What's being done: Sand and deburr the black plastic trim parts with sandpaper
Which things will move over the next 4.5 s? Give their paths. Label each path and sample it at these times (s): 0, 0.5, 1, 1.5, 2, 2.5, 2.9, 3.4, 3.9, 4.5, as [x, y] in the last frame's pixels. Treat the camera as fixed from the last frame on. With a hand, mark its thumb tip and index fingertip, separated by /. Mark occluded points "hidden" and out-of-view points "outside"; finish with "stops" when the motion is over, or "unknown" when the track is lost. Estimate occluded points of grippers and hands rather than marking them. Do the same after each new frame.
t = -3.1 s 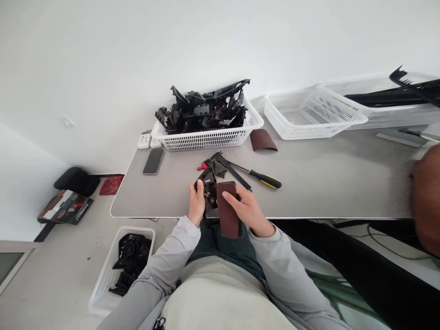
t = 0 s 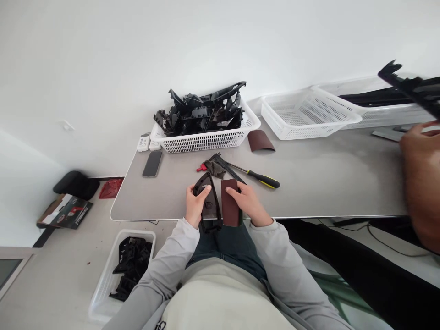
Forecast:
black plastic trim bezel: [209, 202] [199, 196] [197, 192] [197, 192] [197, 189] [191, 182] stops
maroon sandpaper sheet: [230, 203] [211, 186] [206, 188] stops
dark gray abrasive cloth: [216, 169] [216, 169] [216, 169] [213, 169] [212, 163] [210, 158] [213, 150] [213, 145] [213, 145] [207, 151]
left hand: [210, 185]/[198, 186] [193, 179]/[190, 184] [190, 176]/[189, 181] [189, 176]/[188, 180] [189, 172]/[188, 176] [185, 168]/[184, 171] stops
right hand: [227, 188]/[224, 189] [211, 183]/[209, 172] [218, 183]/[214, 174] [217, 181]/[215, 171] [216, 178]/[214, 172] [216, 178]/[213, 175] [216, 176]/[212, 176] [217, 175]/[212, 175] [216, 173]/[212, 176] [216, 177]/[214, 171]

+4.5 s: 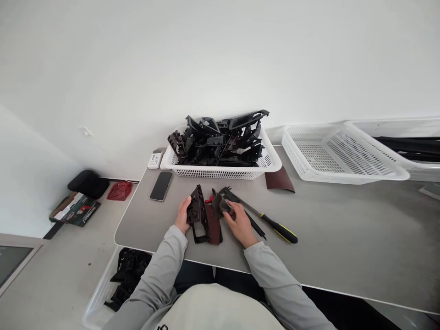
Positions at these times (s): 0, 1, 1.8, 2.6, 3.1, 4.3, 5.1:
black plastic trim bezel: [198, 214] [199, 214] [187, 211] [204, 215] [202, 220] [199, 217] [198, 215]
dark gray abrasive cloth: [221, 205] [220, 204] [214, 221] [209, 205] [205, 203] [197, 235] [201, 225]
left hand: [191, 197]/[193, 199] [192, 197]/[195, 200] [181, 196]/[193, 194] [195, 196]/[204, 204] [198, 202]/[202, 204] [190, 198]/[208, 204] [187, 196]/[204, 203]
right hand: [225, 211]/[224, 203] [220, 209]/[221, 201] [216, 211]/[213, 211] [207, 204]/[203, 197] [205, 210]/[198, 204] [204, 231]/[199, 238] [213, 229]/[200, 227]

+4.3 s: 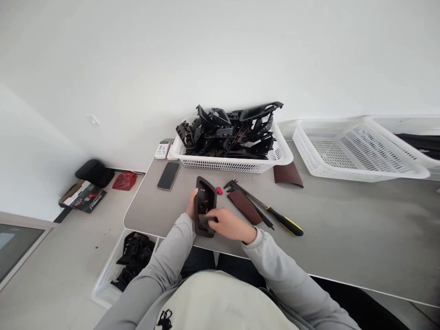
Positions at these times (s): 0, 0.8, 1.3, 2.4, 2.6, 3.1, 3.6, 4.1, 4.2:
black plastic trim bezel: [205, 206] [204, 204] [203, 203] [208, 211] [206, 210] [206, 205] [213, 203] [216, 212] [217, 213]
dark gray abrasive cloth: [206, 221] [210, 212] [208, 219] [213, 182] [211, 183] [225, 233] [226, 213] [236, 194] [236, 194]
left hand: [197, 188]/[214, 195] [194, 186]/[211, 193] [193, 185]/[210, 191] [204, 189]/[216, 192] [202, 187]/[214, 188] [197, 185]/[213, 193] [196, 184]/[207, 183] [211, 189]/[213, 196] [214, 191]/[214, 198]
right hand: [210, 219]/[205, 225] [220, 218]/[206, 215] [219, 226]/[207, 225] [220, 188]/[209, 183] [218, 192]/[206, 189] [226, 227]/[217, 233] [219, 208]/[217, 200] [237, 194]/[233, 190] [235, 193]/[229, 188]

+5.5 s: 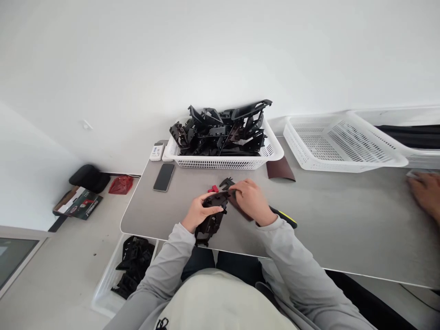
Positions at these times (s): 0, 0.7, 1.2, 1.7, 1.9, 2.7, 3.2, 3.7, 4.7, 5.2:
black plastic trim bezel: [210, 218] [209, 219] [208, 216] [207, 215] [205, 213] [204, 214] [205, 212] [200, 205] [200, 204] [197, 202]
dark gray abrasive cloth: [232, 194] [217, 194] [217, 201] [218, 209] [224, 204] [222, 212] [221, 212] [222, 219] [221, 207] [218, 219]
left hand: [223, 209]/[219, 194] [209, 191]/[212, 194] [204, 190]/[207, 195] [201, 189]/[203, 195] [199, 188]/[202, 195] [197, 189]/[200, 194] [195, 188]/[197, 194] [188, 185]/[191, 190] [186, 184]/[187, 191] [182, 185]/[183, 191]
right hand: [237, 191]/[225, 192] [228, 203]/[213, 197] [224, 206]/[212, 199] [220, 209]/[210, 206] [225, 202]/[217, 198] [218, 208]/[217, 209] [216, 210]/[219, 214] [216, 215]/[220, 220] [219, 208]/[217, 211] [222, 214]/[221, 218]

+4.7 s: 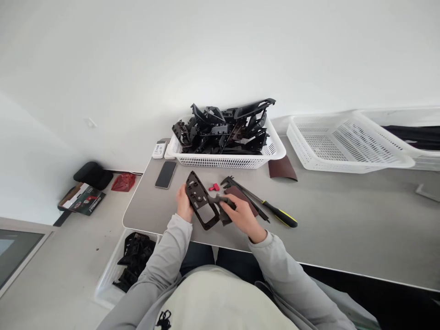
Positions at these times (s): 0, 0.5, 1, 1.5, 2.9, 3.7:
black plastic trim bezel: [201, 201] [199, 199] [201, 200] [215, 205] [217, 203] [216, 209]
dark gray abrasive cloth: [222, 204] [219, 216] [219, 201] [216, 194] [221, 194] [226, 185]
left hand: [187, 181]/[189, 188] [184, 182]/[185, 188] [186, 183]/[188, 188] [205, 184]/[200, 183] [208, 188]/[211, 185] [210, 190]/[211, 184]
right hand: [220, 205]/[218, 208] [222, 211]/[221, 215] [220, 201]/[216, 200] [218, 194]/[215, 192] [223, 192]/[219, 191] [225, 184]/[218, 183]

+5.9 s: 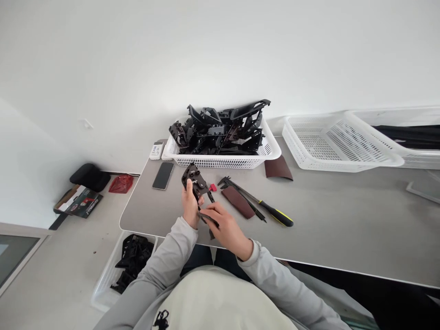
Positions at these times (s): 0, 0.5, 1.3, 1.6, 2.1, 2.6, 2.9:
black plastic trim bezel: [198, 191] [200, 192] [203, 191] [209, 203] [199, 194] [201, 199] [202, 202]
dark gray abrasive cloth: [209, 221] [222, 216] [214, 223] [230, 196] [217, 217] [224, 220] [225, 206]
right hand: [207, 215]/[199, 212] [217, 208]/[212, 208] [206, 221]/[203, 219] [225, 192]/[220, 188] [214, 210]/[207, 211] [213, 207]/[207, 202] [221, 204]/[220, 194]

